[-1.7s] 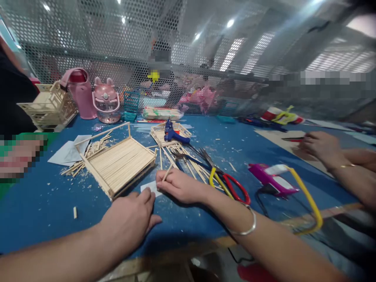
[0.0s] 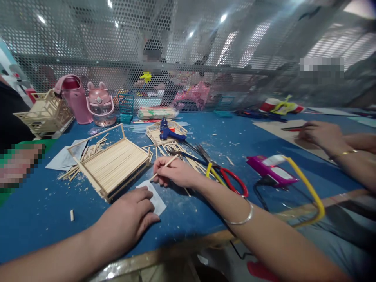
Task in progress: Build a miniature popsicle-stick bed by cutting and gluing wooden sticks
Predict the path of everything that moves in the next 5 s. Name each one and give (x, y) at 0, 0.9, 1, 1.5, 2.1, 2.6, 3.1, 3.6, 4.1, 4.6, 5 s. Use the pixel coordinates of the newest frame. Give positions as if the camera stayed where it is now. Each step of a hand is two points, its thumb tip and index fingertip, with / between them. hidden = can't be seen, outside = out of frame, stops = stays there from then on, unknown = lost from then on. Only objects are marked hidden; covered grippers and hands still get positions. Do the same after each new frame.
thin wooden stick: (164, 167) (167, 174) (167, 174) (166, 171) (161, 167) (162, 168) (165, 172) (158, 170) (170, 168) (166, 161) (156, 170)
left hand: (158, 214)/(157, 213) (154, 211)/(158, 212) (154, 211)/(157, 213) (153, 211)/(157, 212) (153, 213)/(156, 212) (153, 213)/(157, 208) (153, 212)/(157, 209) (153, 212)/(157, 210) (155, 193)/(156, 209) (153, 206)/(155, 210) (152, 205)/(151, 209)
right hand: (158, 172)/(156, 173) (157, 180)/(156, 186) (156, 179)/(155, 185) (160, 177)/(157, 182) (154, 177)/(151, 177) (155, 176)/(154, 178) (154, 179)/(153, 186) (154, 179)/(153, 184) (161, 179)/(161, 176) (153, 160)/(158, 176) (143, 172)/(152, 182)

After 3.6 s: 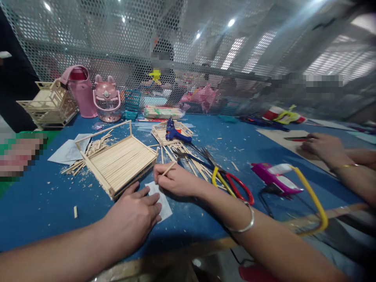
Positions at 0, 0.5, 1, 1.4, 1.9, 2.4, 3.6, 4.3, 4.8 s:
thin wooden stick: (166, 172) (181, 171) (177, 163) (164, 171) (161, 174) (172, 167) (166, 172) stops
left hand: (159, 214)/(162, 212) (166, 196)/(164, 212) (161, 209)/(162, 213) (158, 208)/(156, 211) (158, 208)/(156, 210) (161, 209)/(160, 210) stops
right hand: (161, 180)/(160, 186) (173, 182)/(171, 178) (165, 161)/(167, 178) (151, 173)/(159, 184) (150, 174)/(154, 184) (159, 166)/(163, 182) (155, 171)/(165, 185) stops

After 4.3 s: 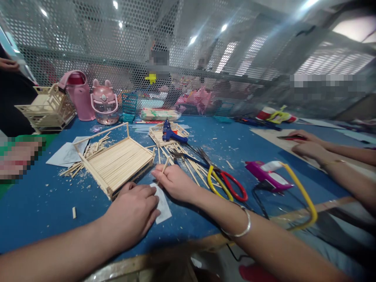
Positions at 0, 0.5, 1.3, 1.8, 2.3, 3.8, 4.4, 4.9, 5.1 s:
thin wooden stick: (163, 170) (163, 171) (169, 165) (175, 157) (156, 173) (154, 172) (161, 175) (156, 172) (162, 172)
left hand: (158, 208)/(159, 206) (158, 208)/(156, 207) (162, 204)/(161, 206) (164, 214)/(161, 221) (171, 243)/(161, 211) (172, 251)/(160, 210) (160, 197)/(161, 209) (169, 234)/(165, 217) (171, 237)/(165, 218)
right hand: (152, 171)/(161, 183) (153, 170)/(160, 183) (160, 159)/(162, 175) (160, 164)/(162, 173) (148, 179)/(153, 187) (146, 175)/(150, 183) (156, 177)/(158, 186) (150, 177)/(156, 185) (152, 178)/(157, 187)

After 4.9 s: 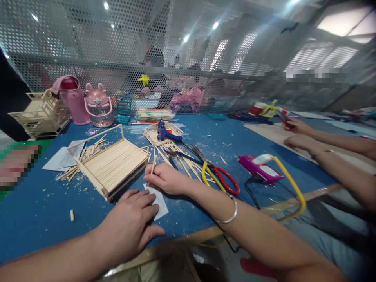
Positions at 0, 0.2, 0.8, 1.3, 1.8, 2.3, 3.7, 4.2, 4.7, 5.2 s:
wooden stick bed frame with one rail: (113, 165) (113, 165) (113, 165) (113, 165) (113, 165) (113, 165) (113, 165) (127, 175) (126, 178) (127, 179)
thin wooden stick: (152, 172) (157, 171) (154, 174) (159, 170) (154, 177) (159, 171) (185, 215) (160, 133) (141, 126) (131, 143)
left hand: (165, 229)/(161, 213) (167, 232)/(162, 215) (168, 234)/(161, 214) (166, 227)/(155, 212) (168, 231)/(154, 212) (154, 197)/(152, 206) (56, 147)/(76, 153) (100, 148)/(101, 150) (123, 147)/(120, 151) (116, 149)/(119, 145)
right hand: (146, 177)/(152, 184) (147, 177)/(153, 185) (147, 179)/(153, 186) (150, 177)/(155, 186) (147, 182)/(154, 191) (153, 176)/(155, 183) (187, 182)/(179, 195) (166, 144)/(163, 148) (155, 133)/(155, 136) (146, 144)/(142, 148)

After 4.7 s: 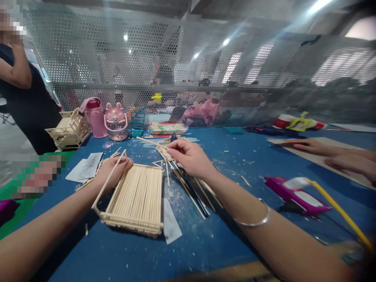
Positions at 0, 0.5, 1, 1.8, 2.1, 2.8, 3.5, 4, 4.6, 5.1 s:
wooden stick bed frame with one rail: (137, 195) (138, 196) (139, 197) (148, 196) (146, 197) stops
thin wooden stick: (154, 143) (143, 159) (143, 160) (150, 160) (149, 161) stops
left hand: (135, 162)/(133, 166) (129, 164)/(132, 160) (130, 159)/(132, 159) (136, 159)/(138, 163) (133, 161)/(134, 162) (132, 161)/(134, 162) (135, 162)/(134, 162) (134, 161)/(134, 160) (133, 162)/(134, 163) (132, 164)/(133, 160)
right hand: (168, 150)/(167, 153) (158, 161)/(154, 165) (157, 163)/(155, 166) (166, 171)/(161, 149) (172, 170)/(164, 158) (165, 160)/(161, 162) stops

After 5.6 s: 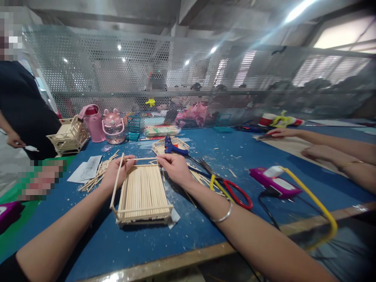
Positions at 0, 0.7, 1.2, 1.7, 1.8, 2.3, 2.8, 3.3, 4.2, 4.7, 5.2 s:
thin wooden stick: (145, 159) (145, 159) (143, 159) (142, 159) (142, 159) (142, 160) (142, 160) (141, 159) (141, 160) (146, 148) hidden
left hand: (137, 160)/(135, 159) (136, 159)/(135, 161) (130, 163)/(129, 162) (127, 162)/(128, 161) (127, 161)/(129, 161) (128, 162)/(129, 163) (129, 163)/(129, 163) (129, 162)/(129, 161) (129, 162)/(129, 164) (112, 142)/(115, 129) unknown
right hand: (158, 158)/(154, 158) (158, 160)/(154, 158) (158, 158)/(155, 161) (157, 159)/(154, 161) (157, 159)/(154, 160) (158, 162)/(155, 155) (156, 160)/(153, 159) (156, 159)/(153, 160) (155, 161)/(153, 157) (167, 148)/(162, 148) (178, 143)/(173, 133)

